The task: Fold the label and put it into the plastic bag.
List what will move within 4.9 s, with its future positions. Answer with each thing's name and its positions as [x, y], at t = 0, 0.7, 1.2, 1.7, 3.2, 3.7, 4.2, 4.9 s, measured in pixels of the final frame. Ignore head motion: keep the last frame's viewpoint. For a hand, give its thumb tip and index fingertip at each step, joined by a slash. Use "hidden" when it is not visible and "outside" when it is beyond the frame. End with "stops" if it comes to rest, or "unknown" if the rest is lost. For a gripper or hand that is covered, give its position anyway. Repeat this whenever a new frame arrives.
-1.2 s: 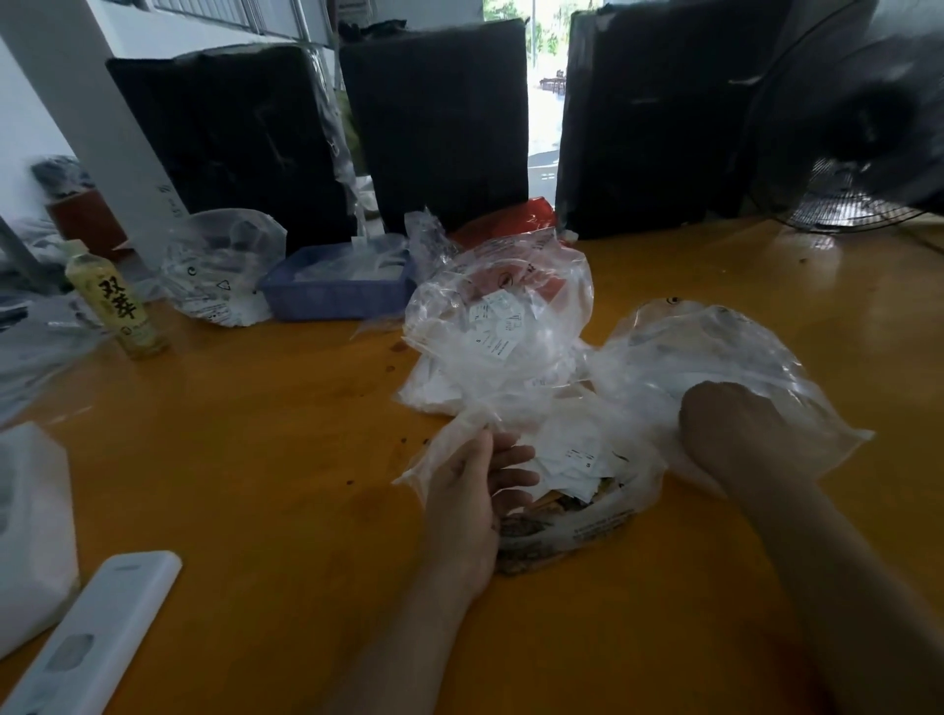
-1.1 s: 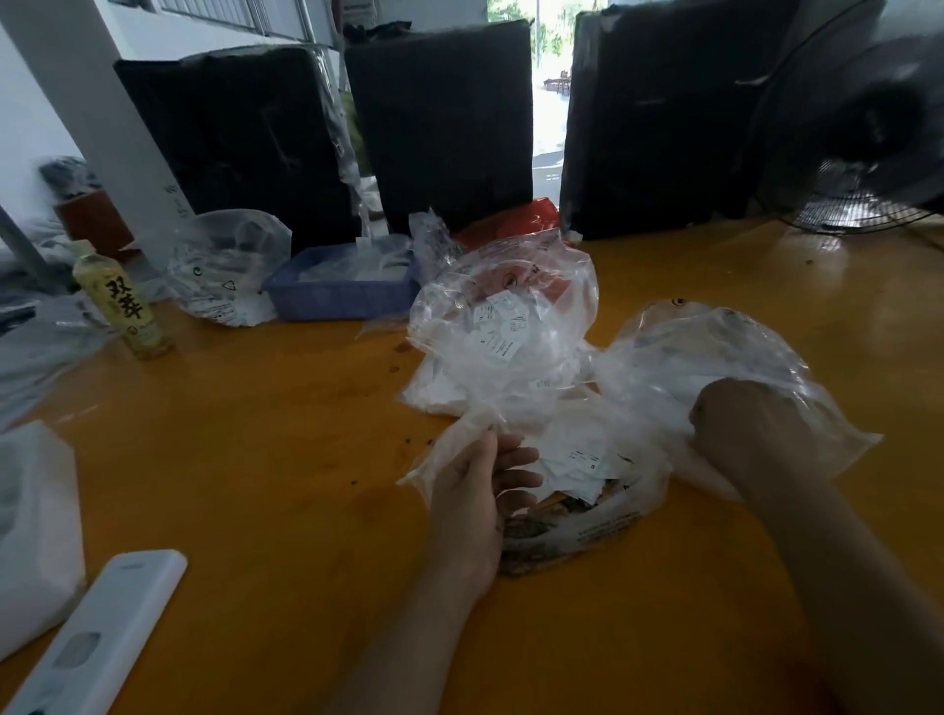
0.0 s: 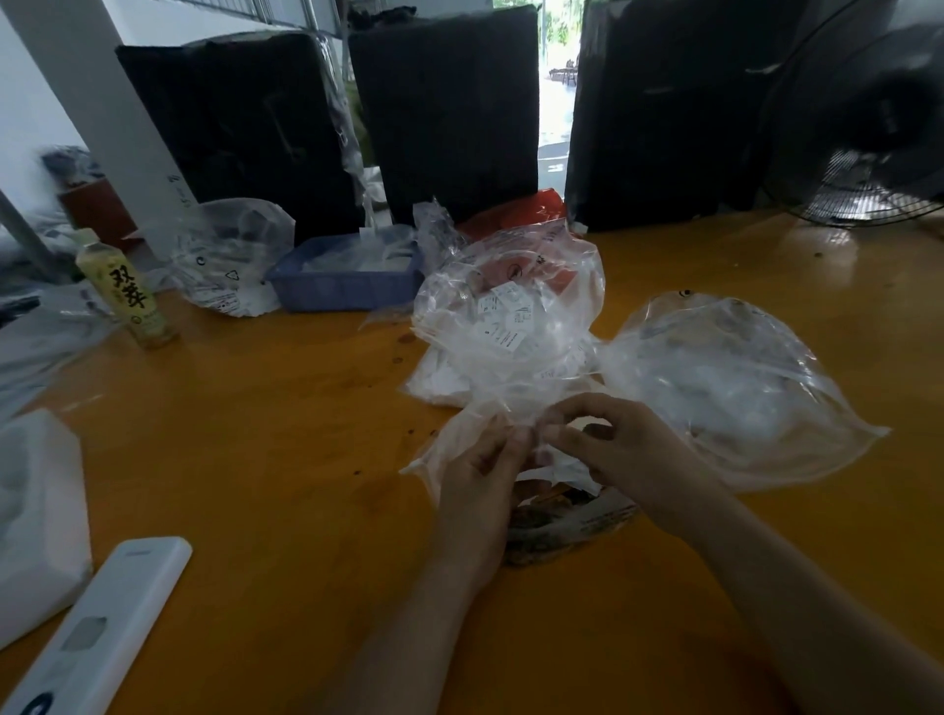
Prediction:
white printed label: hidden hidden hidden hidden [599, 404] [595, 411] [586, 424] [546, 457]
small clear plastic bag: [531, 431] [535, 432] [527, 439] [525, 437] [549, 436] [550, 441] [552, 448] [542, 455]
left hand: [525, 422]/[540, 422] [516, 431]/[518, 435] [520, 432]/[531, 421] [515, 433]/[517, 424] [549, 444]/[544, 423] [546, 448]/[546, 429] [544, 447]/[544, 429] [536, 441]/[534, 425]
right hand: [550, 424]/[541, 421] [561, 409]/[555, 427] [557, 453]/[554, 436] [557, 460]/[560, 449] [579, 412]/[584, 405] [584, 416]/[578, 408] [578, 429]/[573, 421] [561, 430]/[558, 432]

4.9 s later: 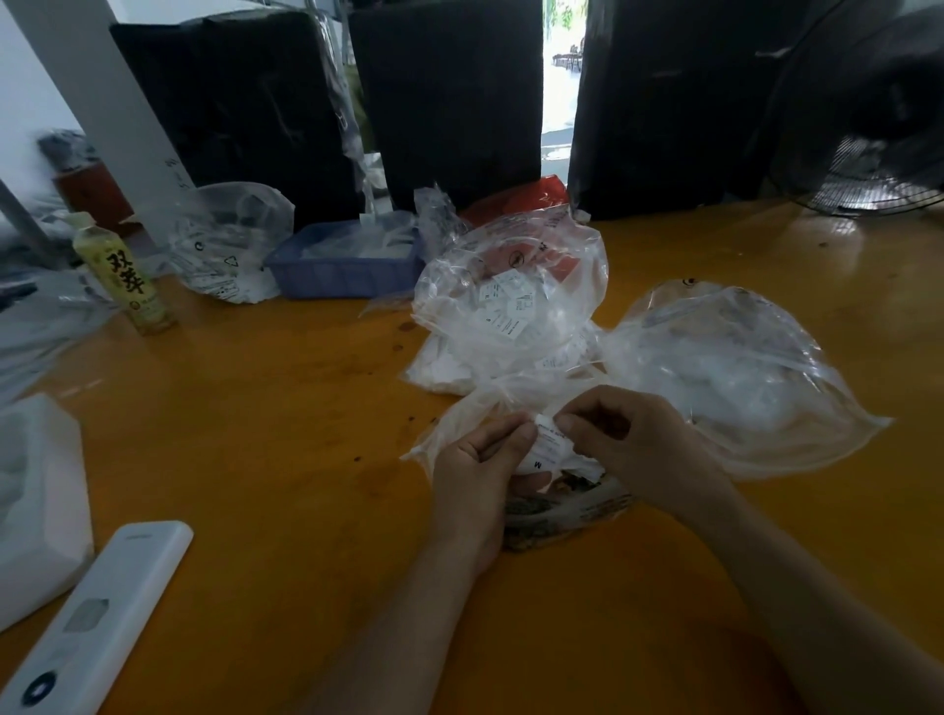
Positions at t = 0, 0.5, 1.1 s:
white printed label: [547, 444] [536, 322] [499, 288]
small clear plastic bag: [543, 442] [531, 323] [497, 293]
left hand: [537, 429]/[535, 412] [503, 405]/[526, 406] [508, 410]/[536, 420]
right hand: [562, 418]/[560, 419] [555, 317]/[555, 324] [495, 313]/[495, 315]

